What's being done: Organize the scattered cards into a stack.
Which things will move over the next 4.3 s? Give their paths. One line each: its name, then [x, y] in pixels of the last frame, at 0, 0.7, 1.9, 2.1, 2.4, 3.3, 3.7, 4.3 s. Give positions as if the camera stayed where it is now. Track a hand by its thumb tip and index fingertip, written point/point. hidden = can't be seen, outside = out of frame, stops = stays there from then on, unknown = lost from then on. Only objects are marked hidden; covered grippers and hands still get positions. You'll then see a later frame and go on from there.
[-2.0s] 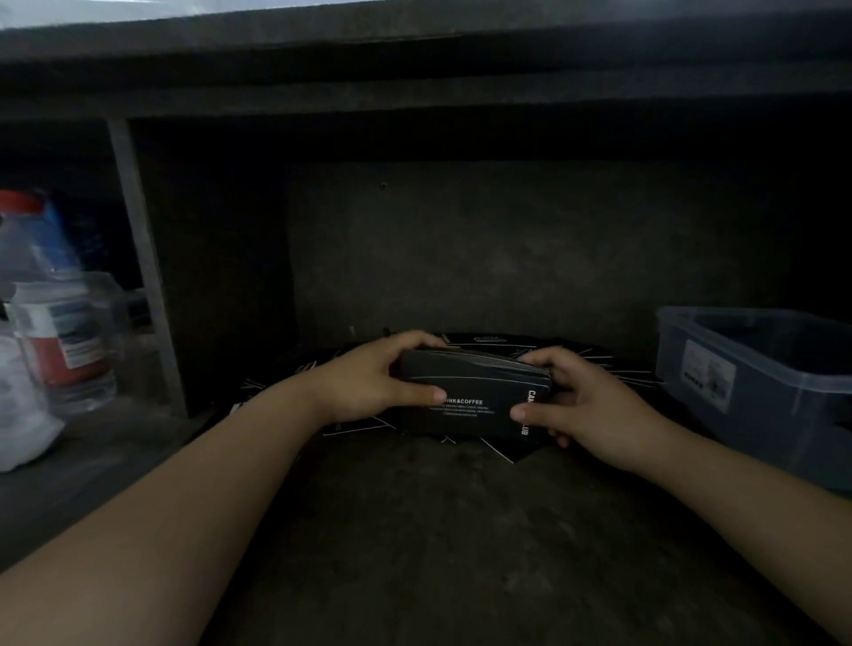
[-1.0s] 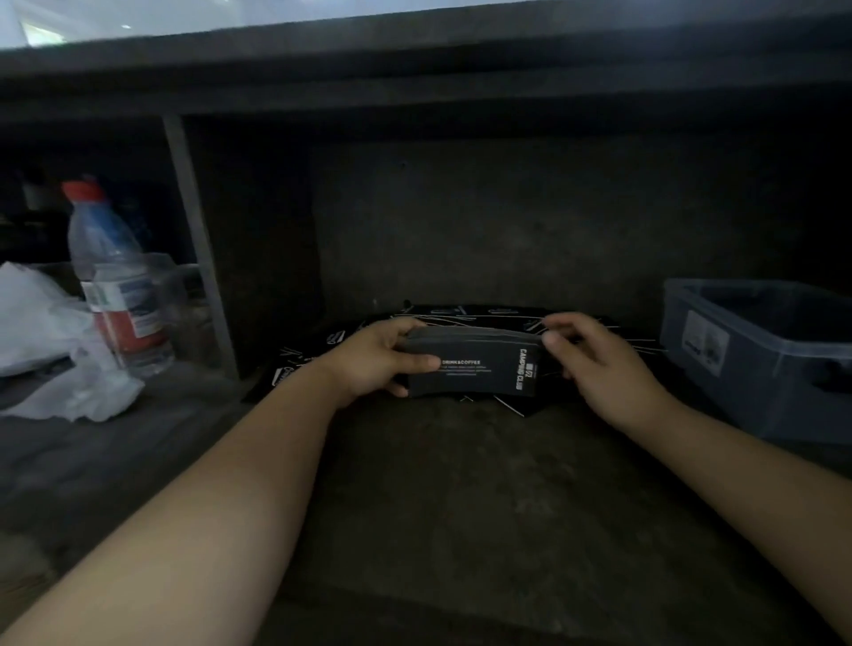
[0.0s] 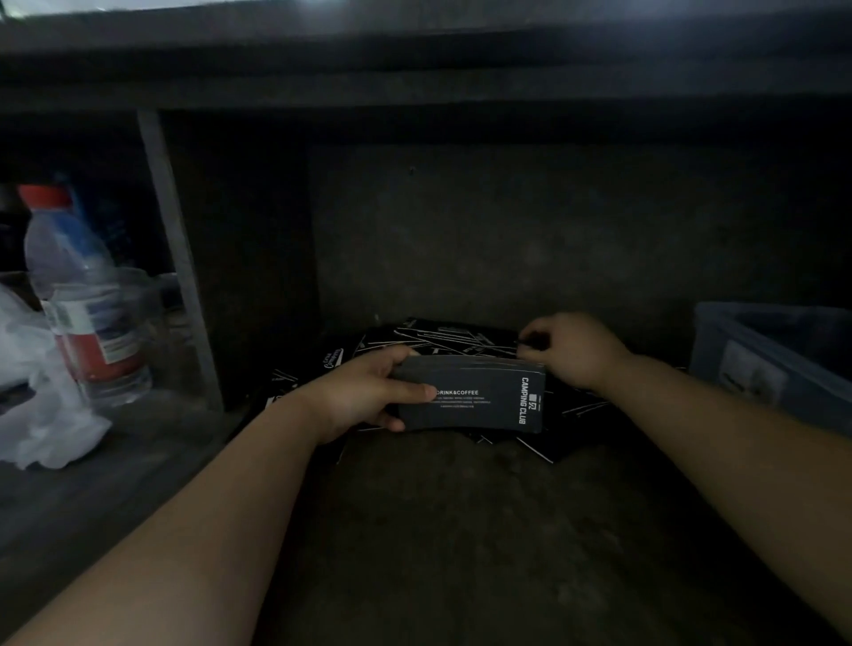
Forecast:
black printed card: hidden [596, 314] [602, 394] [534, 386] [502, 386] hidden hidden hidden
few black printed cards: hidden hidden hidden hidden hidden [473, 340] [559, 306] [617, 397]
left hand: [436, 391]/[437, 372] [442, 388]/[444, 359] [452, 373]/[461, 360] [449, 360]/[462, 360] [464, 382]/[459, 359] [440, 389]/[446, 357] [442, 389]/[449, 358] [435, 394]/[456, 352]
right hand: [514, 349]/[519, 336] [619, 335]/[625, 292] [591, 334]/[589, 329] [569, 448]/[573, 440] [553, 424]/[564, 412] [529, 355]/[522, 344] [594, 321]/[594, 331] [577, 353]/[579, 331]

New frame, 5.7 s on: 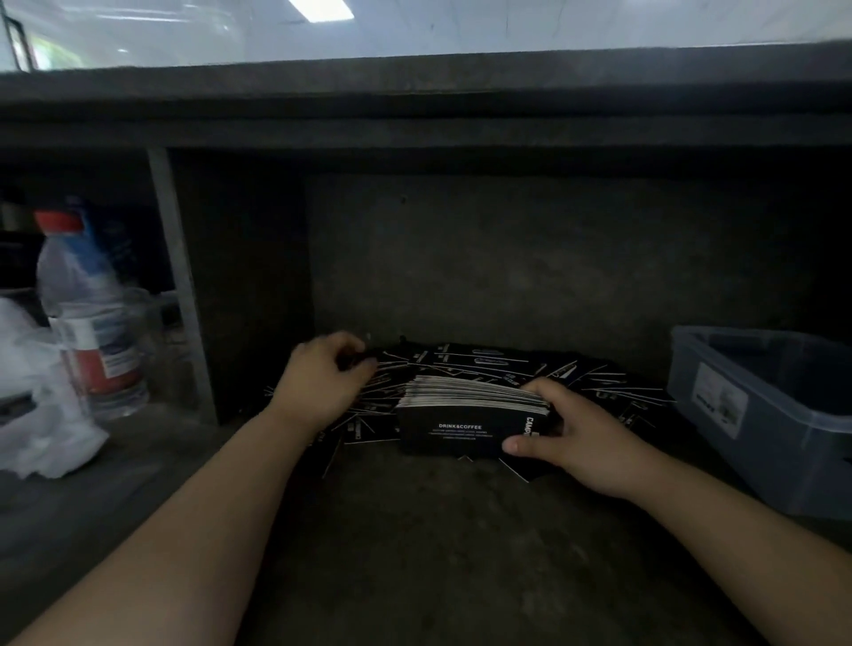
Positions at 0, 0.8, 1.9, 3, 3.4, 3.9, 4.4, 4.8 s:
black printed card: hidden hidden [344, 339] [458, 439] hidden hidden hidden hidden
left hand: [376, 357]/[368, 352] [363, 390]/[356, 370] [350, 310]/[342, 292] [445, 463]/[455, 362] [449, 441]/[463, 383] [455, 434]/[458, 394] [452, 427]/[454, 399] [454, 426]/[455, 396]
right hand: [501, 446]/[503, 398] [509, 446]/[506, 401] [514, 440]/[515, 399] [516, 448]/[513, 397] [510, 439]/[509, 386] [499, 425]/[493, 400] [563, 400]/[546, 399] [574, 393]/[566, 404]

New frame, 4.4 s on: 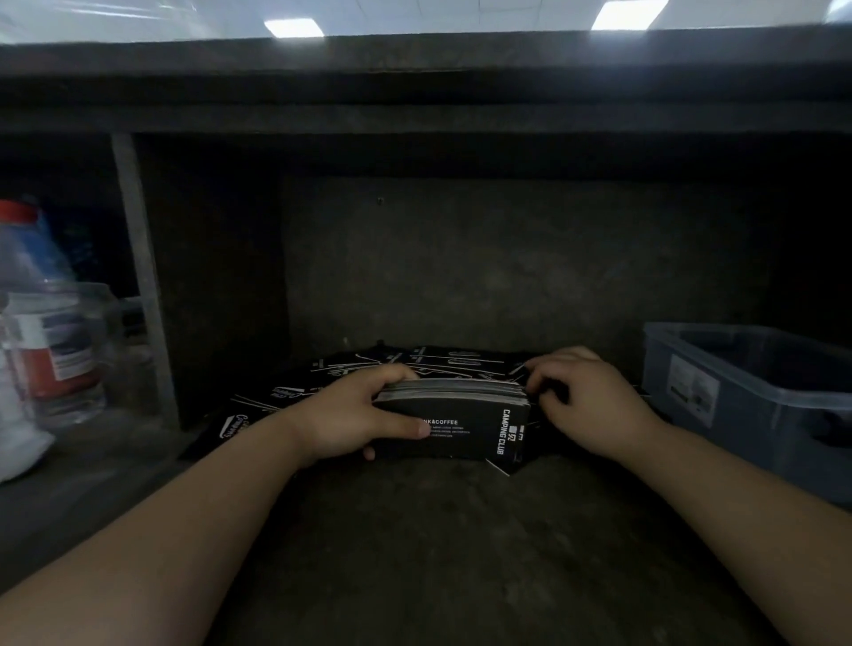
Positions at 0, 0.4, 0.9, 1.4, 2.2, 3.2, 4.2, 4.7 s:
few black printed cards: hidden hidden hidden [560, 351] [531, 368] hidden hidden hidden
few black printed cards: hidden hidden hidden hidden hidden hidden [557, 394] [550, 370]
left hand: [431, 422]/[434, 395] [434, 420]/[435, 391] [435, 420]/[435, 390] [435, 419]/[433, 394] [437, 437]/[434, 394] stops
right hand: [543, 395]/[526, 395] [554, 388]/[547, 400] [539, 401]/[517, 378] [564, 349]/[577, 346] [546, 407]/[539, 389] [549, 372]/[561, 349] [572, 392]/[574, 396] [562, 346]/[560, 344]

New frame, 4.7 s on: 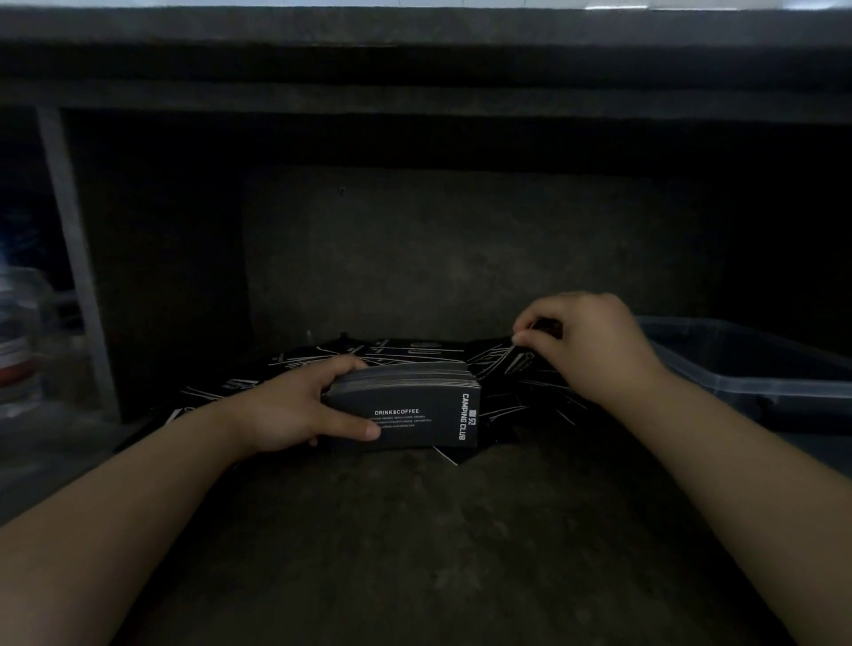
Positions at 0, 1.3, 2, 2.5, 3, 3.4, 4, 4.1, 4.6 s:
few black printed cards: [503, 360] [540, 381] [541, 329] [495, 346] [461, 376] [455, 419] hidden hidden hidden
right hand: [514, 336]/[513, 334] [524, 371]/[551, 392] [536, 320]/[511, 319] [496, 345]/[499, 349] [482, 392]/[487, 369] [486, 438]/[490, 415] [452, 438]/[451, 354] [478, 389]/[476, 340] [519, 422]/[517, 378]

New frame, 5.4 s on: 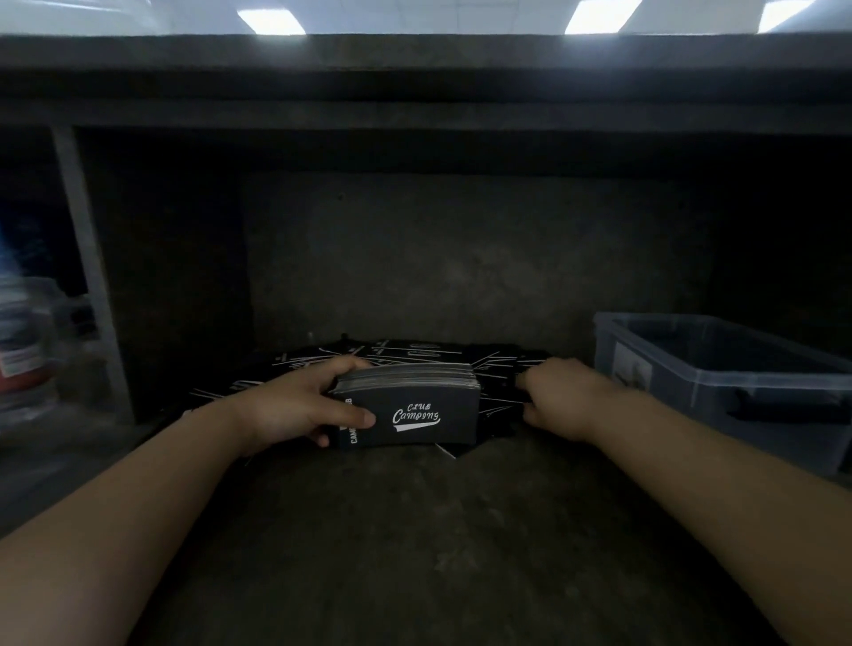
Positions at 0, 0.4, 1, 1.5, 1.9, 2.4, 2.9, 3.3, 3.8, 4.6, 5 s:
stack of black cards: [407, 405] [406, 406] [405, 405] [395, 408] [403, 403] [404, 404] [396, 407] [414, 408] [413, 408] [411, 410] [424, 409]
pair of black printed cards: hidden [514, 375] [529, 325] [465, 407] [454, 419] [453, 410] [454, 379] hidden hidden hidden hidden
left hand: [374, 418]/[383, 374] [373, 418]/[382, 374] [371, 418]/[384, 373] [372, 428]/[386, 366] [379, 420]/[388, 366] [378, 419]/[388, 367] [372, 430]/[389, 368] [387, 424]/[393, 366] [389, 429]/[393, 378] [389, 431]/[393, 380] [399, 428]/[401, 384]
right hand: [522, 408]/[523, 398] [528, 374]/[514, 349] [551, 301]/[557, 307] [500, 417]/[495, 404] [494, 422]/[500, 416] [495, 382]/[496, 390] [504, 364]/[512, 362] [468, 416]/[484, 377] [530, 401]/[526, 372] [535, 402]/[541, 369] [545, 405]/[539, 370]

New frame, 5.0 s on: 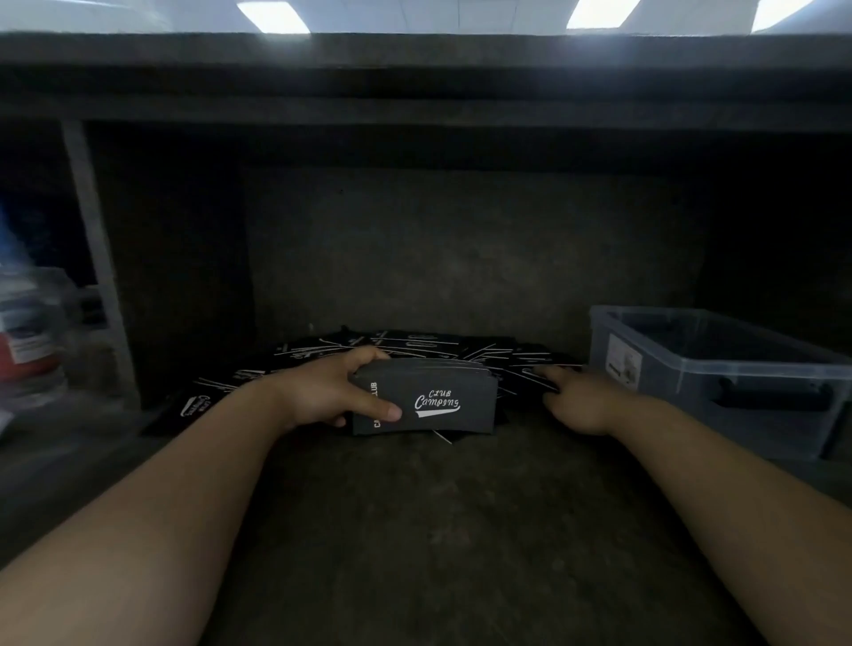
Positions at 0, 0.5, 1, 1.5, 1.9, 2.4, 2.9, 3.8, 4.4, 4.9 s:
few black printed cards: hidden [528, 350] [534, 325] [547, 343] [536, 338] [491, 352] [446, 413] hidden hidden hidden
left hand: [399, 414]/[401, 373] [399, 416]/[400, 373] [399, 415]/[400, 372] [401, 419]/[402, 373] [397, 416]/[401, 373] [398, 418]/[402, 369] [391, 422]/[405, 367] [382, 423]/[411, 360] [370, 403]/[381, 376] [365, 386]/[370, 378]
right hand: [540, 394]/[536, 361] [526, 345]/[540, 332] [542, 290]/[553, 294] [508, 377]/[509, 351] [517, 388]/[509, 379] [513, 398]/[506, 361] [493, 420]/[496, 407] [498, 417]/[499, 407] [464, 425]/[457, 368] [467, 422]/[460, 363]

